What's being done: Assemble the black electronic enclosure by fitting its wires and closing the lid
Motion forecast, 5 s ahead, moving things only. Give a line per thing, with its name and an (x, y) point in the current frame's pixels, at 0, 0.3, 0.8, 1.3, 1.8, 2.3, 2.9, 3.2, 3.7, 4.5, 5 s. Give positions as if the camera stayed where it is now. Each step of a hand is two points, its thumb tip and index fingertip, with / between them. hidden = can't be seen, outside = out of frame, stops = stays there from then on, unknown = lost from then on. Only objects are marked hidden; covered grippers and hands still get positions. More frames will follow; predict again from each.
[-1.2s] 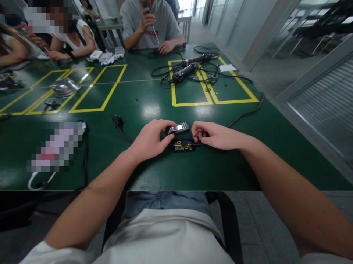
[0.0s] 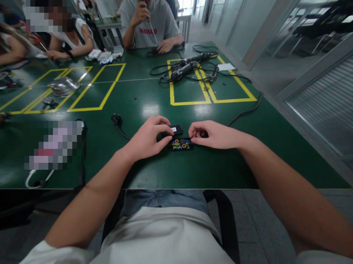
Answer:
black enclosure lid with white label: (173, 131) (175, 129) (182, 140) (175, 131) (175, 131) (174, 134) (176, 130) (190, 148) (194, 149) (190, 140) (173, 128)
black enclosure base with wired circuit board: (181, 144) (182, 144) (184, 145) (183, 144) (182, 144) (183, 144) (191, 151) (206, 154) (204, 155) (192, 142) (184, 136)
left hand: (170, 137)/(173, 137) (172, 135)/(178, 129) (178, 146)/(185, 140) (172, 141)/(171, 142) (170, 143)/(168, 145) (175, 137)/(179, 132) (178, 137)/(180, 128) (188, 156)/(194, 149) (196, 156)/(197, 148) (186, 145)/(192, 137) (170, 128)/(174, 125)
right hand: (190, 144)/(192, 141) (197, 138)/(192, 136) (197, 138)/(193, 137) (190, 147)/(194, 145) (190, 144)/(194, 144) (190, 139)/(196, 139) (206, 149)/(201, 145) (212, 152)/(207, 145) (207, 148)/(206, 151) (203, 137)/(197, 139) (191, 138)/(191, 138)

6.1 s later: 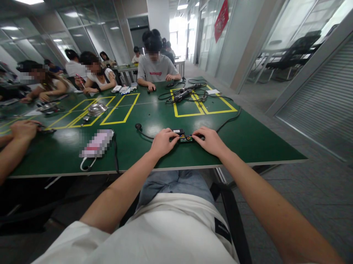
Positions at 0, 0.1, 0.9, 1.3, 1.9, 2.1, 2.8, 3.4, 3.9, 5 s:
black enclosure lid with white label: (178, 131) (178, 131) (184, 130) (189, 136) (179, 131) stops
left hand: (178, 138)/(179, 138) (178, 139)/(178, 139) (182, 133)/(184, 127) (186, 140)/(191, 135) (175, 133)/(178, 133) (178, 138)/(178, 139) (179, 139)/(179, 140) (177, 138)/(179, 138) (175, 134)/(176, 131) (174, 132)/(173, 135)

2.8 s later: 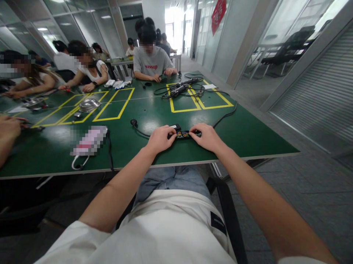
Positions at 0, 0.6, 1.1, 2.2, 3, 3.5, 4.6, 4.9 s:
black enclosure lid with white label: (175, 128) (175, 128) (174, 127) (173, 127) (174, 126) (173, 126) (186, 133) (185, 133)
left hand: (175, 135)/(175, 136) (173, 134)/(175, 134) (171, 130)/(172, 128) (170, 128)/(169, 131) (175, 132)/(172, 139) (172, 129)/(170, 136) (182, 136)/(186, 133) (181, 137)/(184, 134)

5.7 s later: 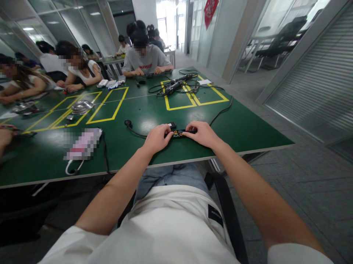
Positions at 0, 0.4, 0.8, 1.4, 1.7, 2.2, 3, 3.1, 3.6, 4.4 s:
black enclosure lid with white label: (170, 125) (170, 125) (170, 125) (182, 131) (182, 131) (168, 126) stops
left hand: (172, 133)/(170, 135) (171, 131)/(170, 134) (171, 131)/(171, 131) (177, 133)/(181, 129) (177, 136)/(180, 130) (164, 128)/(165, 128) (171, 133)/(172, 133) (172, 134)/(172, 134) (170, 133)/(169, 136) (170, 129)/(171, 131)
right hand: (182, 134)/(185, 133) (187, 130)/(185, 132) stops

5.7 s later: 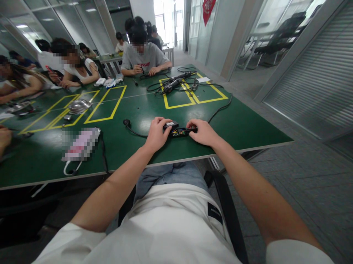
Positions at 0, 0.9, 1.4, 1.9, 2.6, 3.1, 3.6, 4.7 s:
black enclosure lid with white label: (172, 126) (172, 124) (172, 124) (172, 124) (179, 125) (181, 129) (173, 122) (173, 122)
left hand: (169, 127)/(171, 122) (171, 131)/(170, 134) (171, 131)/(169, 135) (172, 135)/(171, 137) (174, 129)/(177, 124) (175, 133)/(179, 128) (172, 134)/(171, 134) (168, 127)/(169, 127)
right hand: (189, 134)/(186, 131) (185, 130)/(184, 131) (187, 129)/(186, 131) (188, 130)/(187, 132) (191, 126)/(186, 130) (191, 128)/(186, 130) (186, 133)/(187, 133) (187, 128)/(185, 128)

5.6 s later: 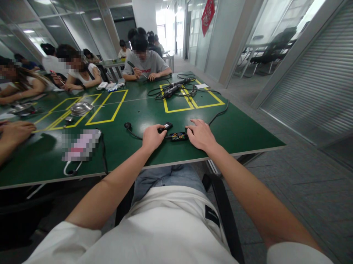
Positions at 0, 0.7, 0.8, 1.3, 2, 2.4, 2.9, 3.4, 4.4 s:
black enclosure lid with white label: (166, 127) (180, 134) (180, 134) (172, 129) (174, 130) (174, 130) (174, 129) (169, 129) (181, 135)
left hand: (165, 131)/(165, 128) (175, 138)/(179, 135) (175, 138)/(180, 135) (168, 132)/(169, 129) (171, 132)/(167, 138) (170, 133)/(168, 139) (170, 133)/(173, 128) (167, 132)/(168, 128) (177, 138)/(180, 135)
right hand: (188, 129)/(185, 129) (190, 131)/(185, 128) (190, 131)/(185, 128) (190, 131)/(186, 132) (185, 130)/(187, 135) stops

